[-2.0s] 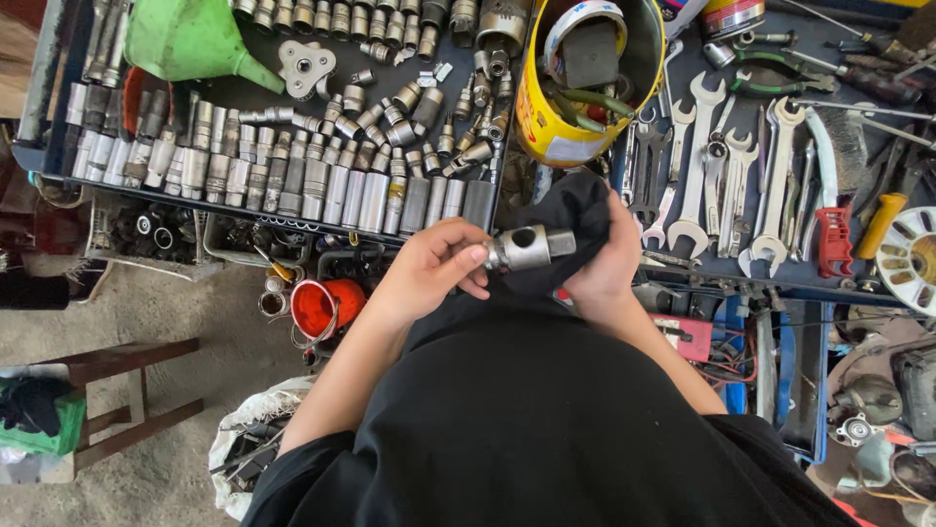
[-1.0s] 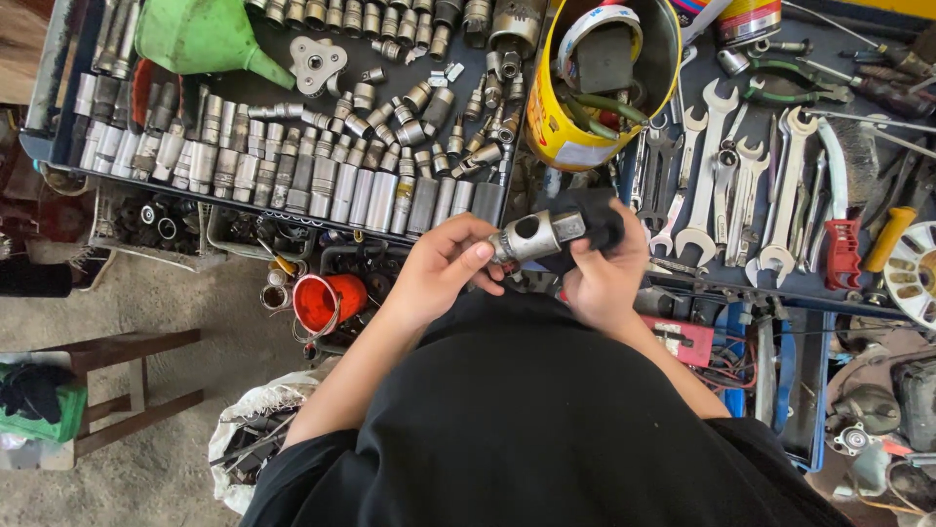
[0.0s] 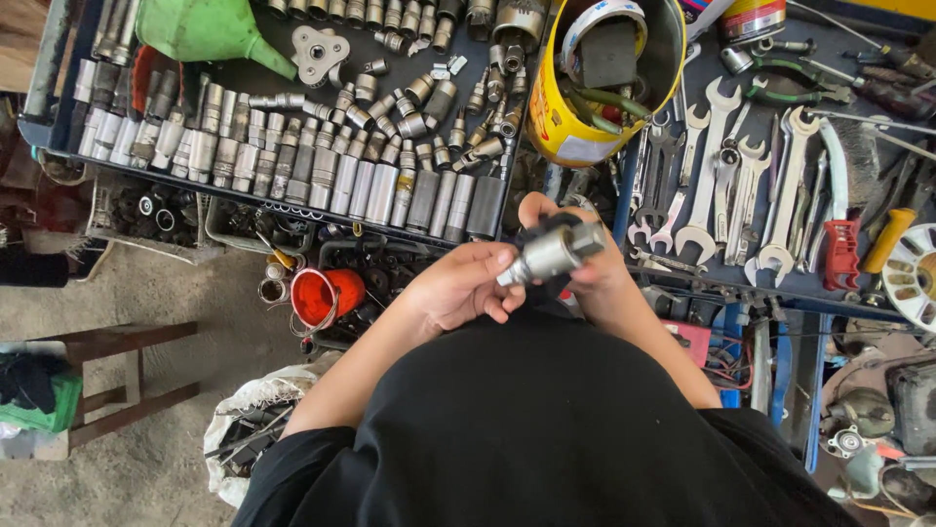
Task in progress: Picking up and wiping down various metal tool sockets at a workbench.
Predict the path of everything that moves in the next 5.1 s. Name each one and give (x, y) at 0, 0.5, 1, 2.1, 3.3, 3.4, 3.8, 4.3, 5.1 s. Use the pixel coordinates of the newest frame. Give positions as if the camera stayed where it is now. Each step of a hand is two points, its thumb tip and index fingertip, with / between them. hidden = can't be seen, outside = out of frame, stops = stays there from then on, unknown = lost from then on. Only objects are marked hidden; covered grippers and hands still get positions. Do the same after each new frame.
large silver socket adapter: (548, 255) (536, 209) (533, 210) (556, 286) (559, 259) (557, 247) (554, 227) (516, 220) (594, 179)
black wiping cloth: (553, 249) (576, 283) (587, 262) (540, 302) (544, 293) (530, 275) (525, 258) (526, 256) (546, 247)
left hand: (503, 249)/(528, 274) (496, 235)/(504, 223) (491, 235)/(505, 229) (526, 312)/(520, 282) (515, 273)/(525, 265) (509, 263)/(517, 259) (509, 242)/(516, 246) (509, 242)/(522, 193) (533, 280)/(542, 233)
right hand: (585, 277)/(549, 241) (619, 262)/(555, 218) (661, 280)/(563, 242) (566, 294)/(552, 263) (587, 294)/(554, 223) (534, 277)/(530, 228) (518, 252)/(524, 223) (514, 263)/(511, 210) (593, 221)/(555, 198)

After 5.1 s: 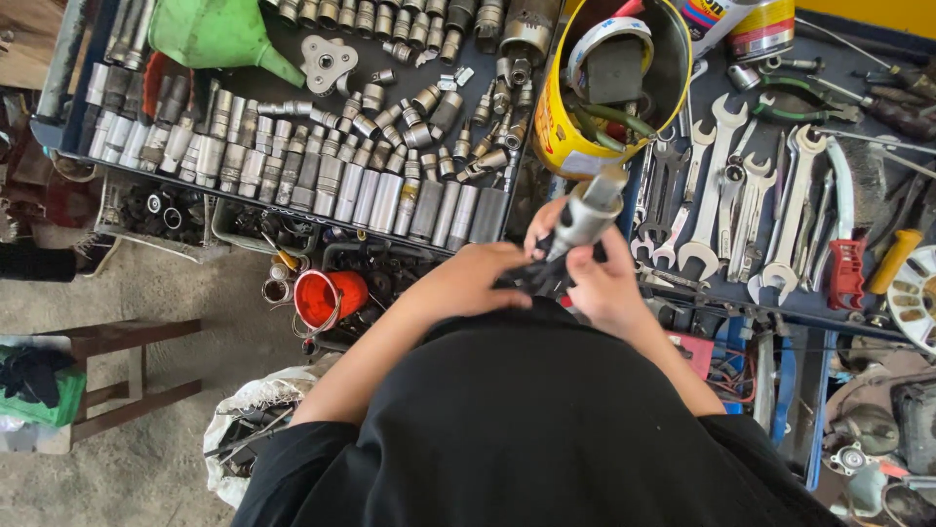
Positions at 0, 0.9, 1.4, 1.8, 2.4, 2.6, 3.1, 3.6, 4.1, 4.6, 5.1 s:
large silver socket adapter: (585, 217) (633, 224) (559, 242) (544, 282) (533, 326) (538, 318) (523, 342) (523, 348) (542, 283) (547, 251) (515, 259)
black wiping cloth: (538, 275) (514, 277) (524, 261) (521, 317) (500, 347) (489, 347) (499, 390) (504, 377) (540, 335) (546, 282) (572, 254)
left hand: (527, 305)/(536, 258) (481, 253)/(469, 258) (533, 277)/(526, 217) (544, 334)/(534, 277) (510, 339)/(508, 324) (478, 343)/(481, 316) (473, 394)/(497, 401) (517, 341)/(504, 325) (496, 250)/(502, 258) (491, 248)/(495, 244) (475, 254)/(476, 254)
right hand: (582, 259)/(548, 231) (628, 268)/(596, 228) (548, 281)/(547, 231) (533, 323)/(532, 261) (531, 370)/(525, 310) (527, 359)/(530, 303) (510, 380)/(515, 337) (519, 372)/(521, 332) (646, 332)/(558, 279) (548, 286)/(541, 271) (598, 276)/(579, 242)

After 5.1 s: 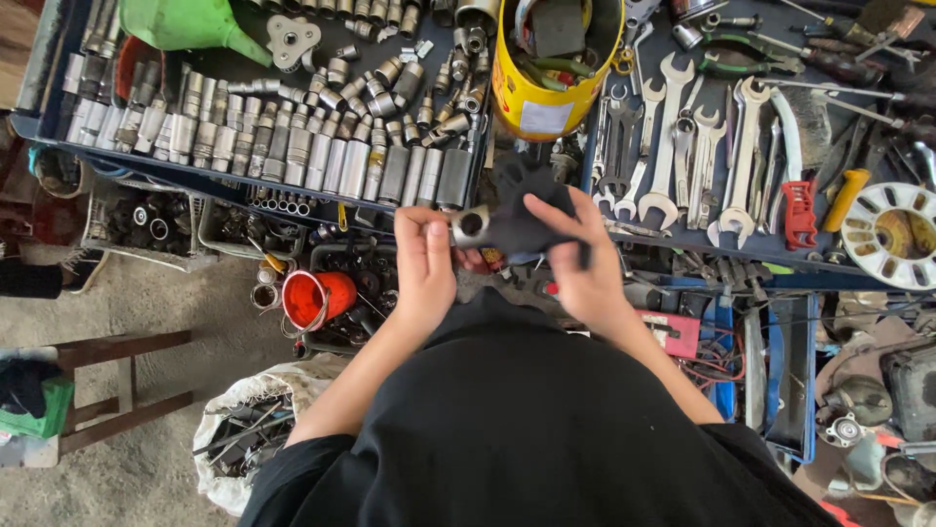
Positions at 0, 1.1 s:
large silver socket adapter: (477, 225) (491, 252)
black wiping cloth: (529, 217) (539, 238)
left hand: (439, 223)/(441, 225) (459, 251)/(449, 241)
right hand: (556, 238)/(534, 203) (534, 225)/(530, 224)

